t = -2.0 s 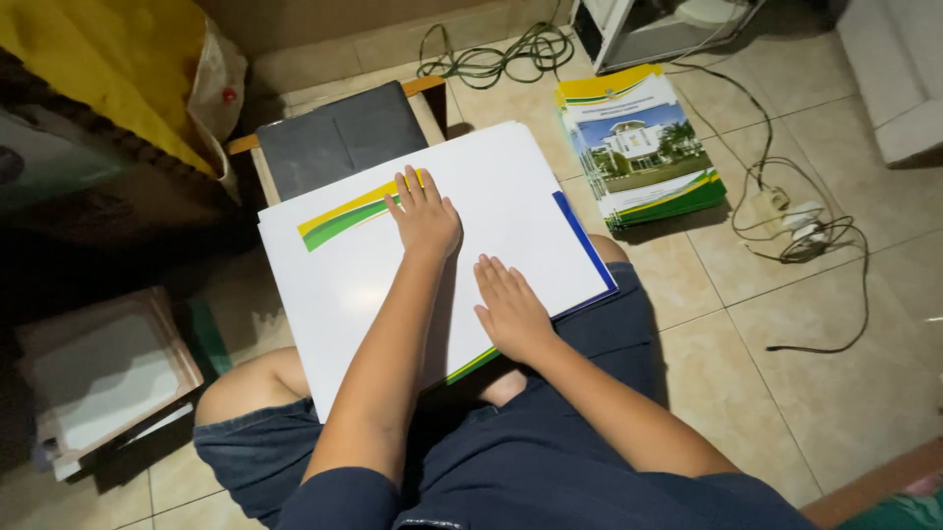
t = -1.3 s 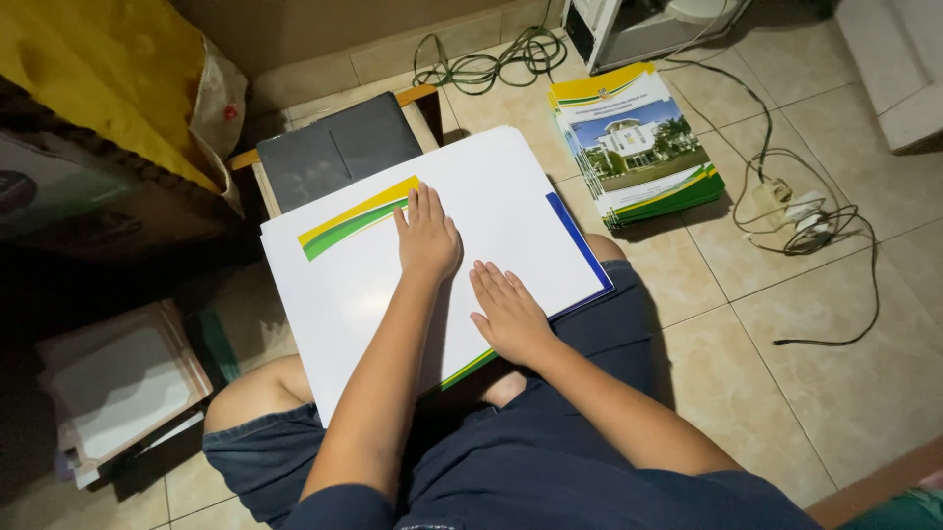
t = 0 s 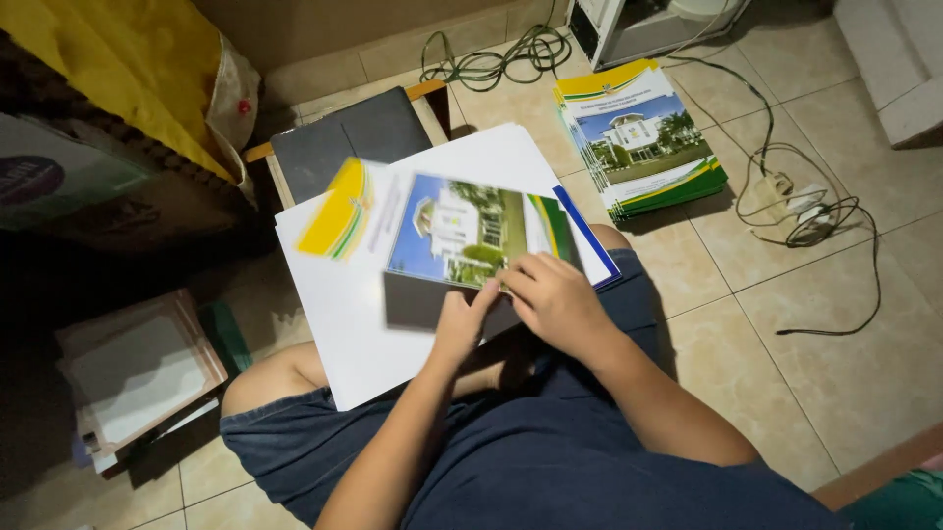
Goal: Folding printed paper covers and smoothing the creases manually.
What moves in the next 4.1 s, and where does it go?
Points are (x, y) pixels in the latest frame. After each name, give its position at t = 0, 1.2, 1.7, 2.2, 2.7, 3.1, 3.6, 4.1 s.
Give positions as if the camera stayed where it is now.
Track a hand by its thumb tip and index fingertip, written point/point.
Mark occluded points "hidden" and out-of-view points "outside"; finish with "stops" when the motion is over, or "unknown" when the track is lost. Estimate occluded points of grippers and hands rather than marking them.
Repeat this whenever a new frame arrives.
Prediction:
printed paper cover with yellow and green bands: (439, 231) (625, 119) (636, 134) stops
printed paper cover with yellow and green bands: (376, 324) (376, 324) (376, 324) (376, 324) (423, 262) (421, 264) (432, 268) (435, 272)
left hand: (499, 283)/(493, 293) (448, 220)/(442, 203) (433, 231)/(435, 213) (432, 233)/(438, 218) (434, 234)/(439, 218) (433, 234)/(439, 221) (434, 234)/(440, 223) (445, 234)/(443, 249)
right hand: (509, 291)/(500, 279) (644, 210)/(652, 200) (648, 199)/(658, 192) (637, 209)/(655, 197) (558, 265)/(586, 243) (590, 238)/(590, 231) (531, 276)/(533, 279) (470, 314)/(482, 316)

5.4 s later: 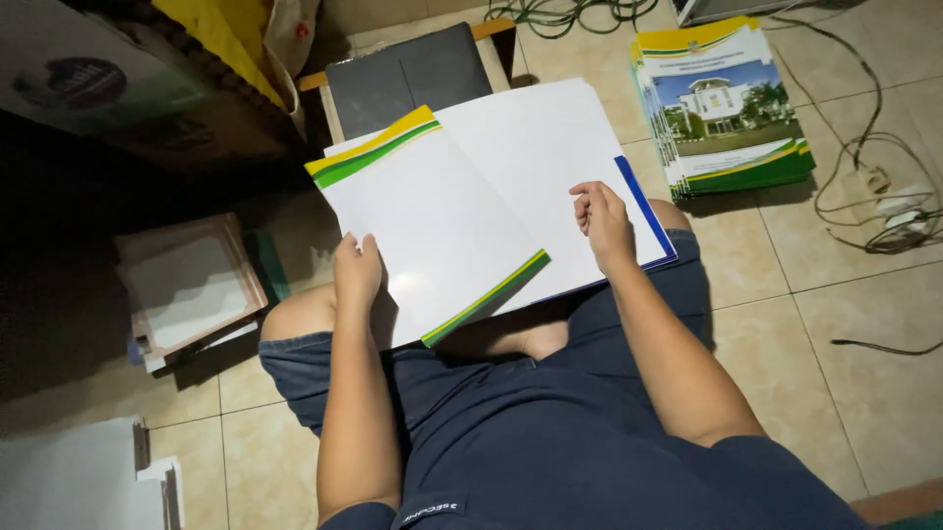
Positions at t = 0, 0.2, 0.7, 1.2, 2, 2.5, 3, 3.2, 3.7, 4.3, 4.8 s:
printed paper cover with yellow and green bands: (430, 233) (460, 227) (458, 230) (459, 236) stops
left hand: (367, 239)/(355, 236) (401, 230)/(383, 225) (480, 188)/(466, 159) (493, 169)/(487, 137) (483, 172)/(479, 138) (483, 170)/(478, 137) (478, 169)/(465, 135) stops
right hand: (592, 190)/(571, 195) (580, 199)/(568, 196) (529, 231)/(528, 199) (502, 211)/(503, 178) (502, 191)/(495, 160) (500, 199)/(497, 169) (522, 234)/(523, 199) (526, 233)/(528, 199) (504, 186)/(506, 155) (489, 165)/(487, 134) (519, 224)/(517, 192)

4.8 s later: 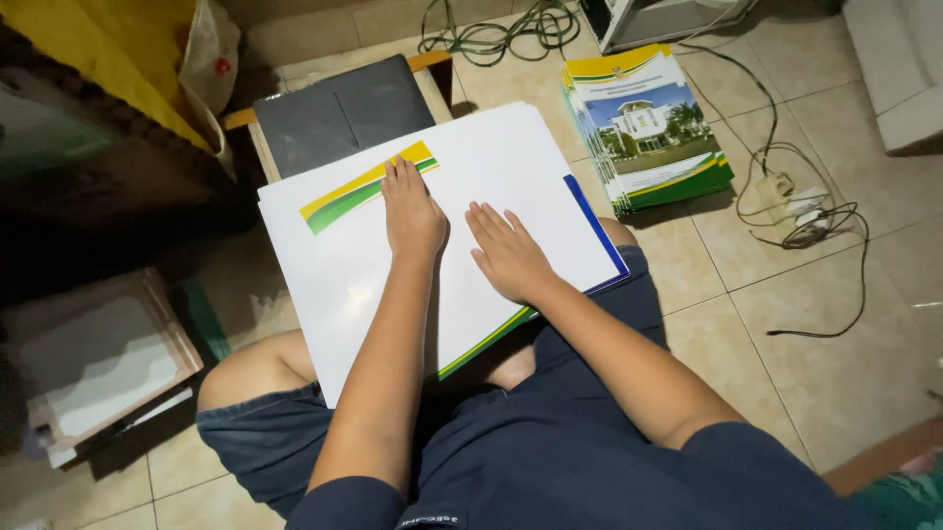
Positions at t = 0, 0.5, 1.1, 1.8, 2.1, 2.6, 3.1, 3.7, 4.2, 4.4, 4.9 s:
left hand: (422, 197)/(409, 163) (425, 192)/(409, 165) (426, 197)/(410, 165) (419, 198)/(409, 167) (424, 193)/(409, 166) (423, 200)/(412, 167) (421, 195)/(410, 166) (421, 193)/(409, 166) (446, 176)/(428, 146) (451, 185)/(433, 155) (437, 200)/(421, 170)
right hand: (472, 250)/(466, 217) (428, 190)/(426, 155) (430, 194)/(432, 162) (451, 221)/(452, 189) (427, 184)/(425, 152) (466, 243)/(461, 209) (448, 221)/(448, 188) (418, 171)/(417, 142) (495, 277)/(495, 239) (490, 270)/(491, 233) (475, 255)/(469, 224)

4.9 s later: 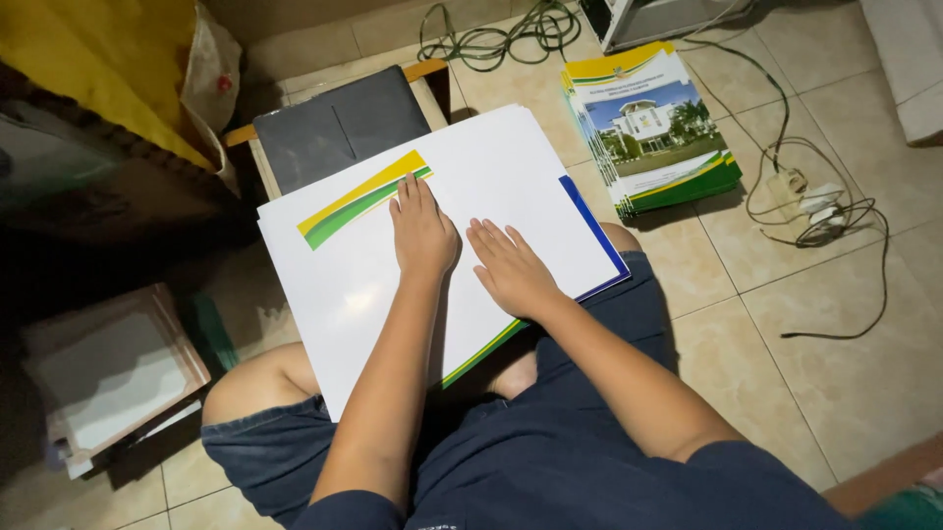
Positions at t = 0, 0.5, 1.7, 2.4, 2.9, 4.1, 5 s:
printed paper cover with yellow and green bands: (413, 277) (414, 277) (414, 280) (414, 275) (408, 278) (415, 277) (450, 235)
left hand: (436, 212)/(421, 182) (436, 209)/(422, 182) (437, 201)/(420, 185) (446, 219)/(433, 186) (441, 218)/(430, 185) (437, 219)/(427, 182) (479, 271)/(448, 282)
right hand: (475, 267)/(468, 235) (437, 202)/(422, 176) (429, 201)/(426, 169) (455, 219)/(448, 186) (473, 264)/(471, 232) (501, 278)/(508, 255) (535, 301)/(535, 281)

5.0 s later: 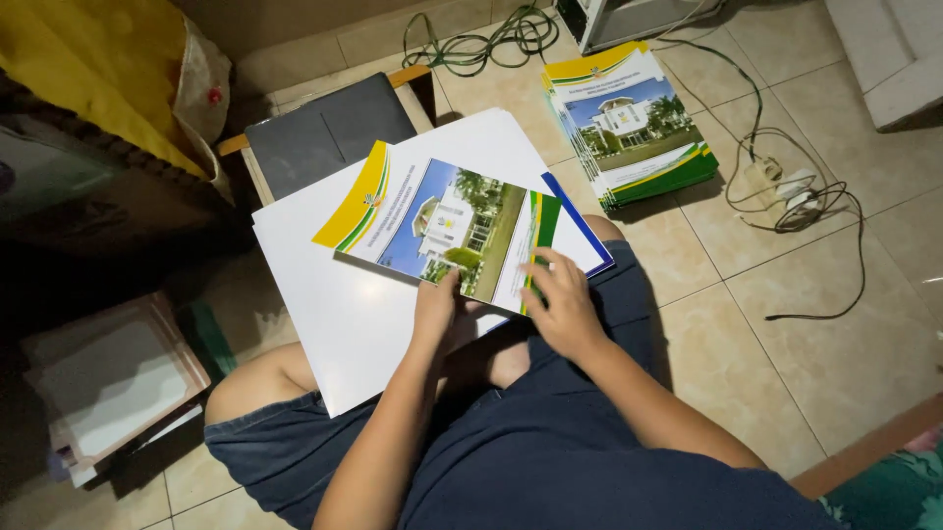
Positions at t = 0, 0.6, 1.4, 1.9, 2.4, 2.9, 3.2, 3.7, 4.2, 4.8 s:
printed paper cover with yellow and green bands: (439, 230) (494, 197) (624, 118) stops
printed paper cover with yellow and green bands: (376, 312) (376, 312) (376, 312) (376, 312) (417, 270) (418, 264) (418, 265) (419, 265) (402, 271) (408, 264)
left hand: (470, 264)/(441, 277) (458, 239)/(474, 257) (415, 234)/(433, 238) (422, 236)/(437, 236) (422, 237)/(437, 238) (423, 238)/(438, 239) (423, 240)/(438, 241) (430, 246)/(443, 244) (366, 236)/(404, 234) (357, 274)/(317, 261)
right hand: (524, 288)/(523, 270) (564, 262)/(559, 250) (628, 180)/(632, 184) (562, 246)/(575, 228) (551, 258)/(583, 238) (575, 238)/(578, 231) (578, 238)/(576, 211) (594, 224)/(592, 218) (489, 322)/(464, 277) (477, 275)/(474, 239)

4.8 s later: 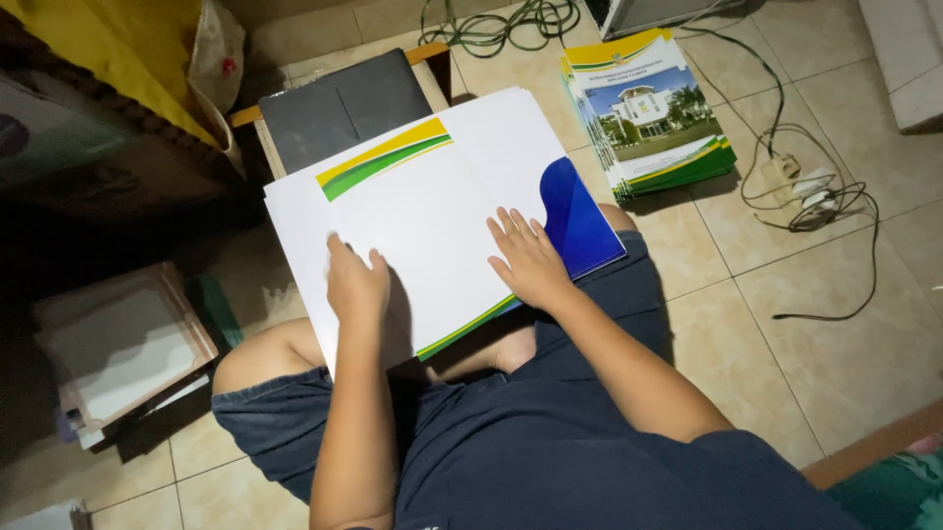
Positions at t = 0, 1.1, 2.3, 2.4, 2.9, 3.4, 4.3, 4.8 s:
left hand: (371, 252)/(332, 237) (464, 200)/(456, 168) (462, 203)/(456, 168) (463, 202)/(456, 168) (464, 200)/(451, 167) (465, 196)/(451, 169) (459, 198)/(445, 169) (456, 201)/(442, 170)
right hand: (491, 258)/(489, 223) (487, 246)/(487, 209) (478, 221)/(477, 188) (483, 235)/(481, 201) (466, 194)/(462, 164) (463, 183)/(462, 153) (452, 177)/(443, 146) (474, 213)/(469, 180)

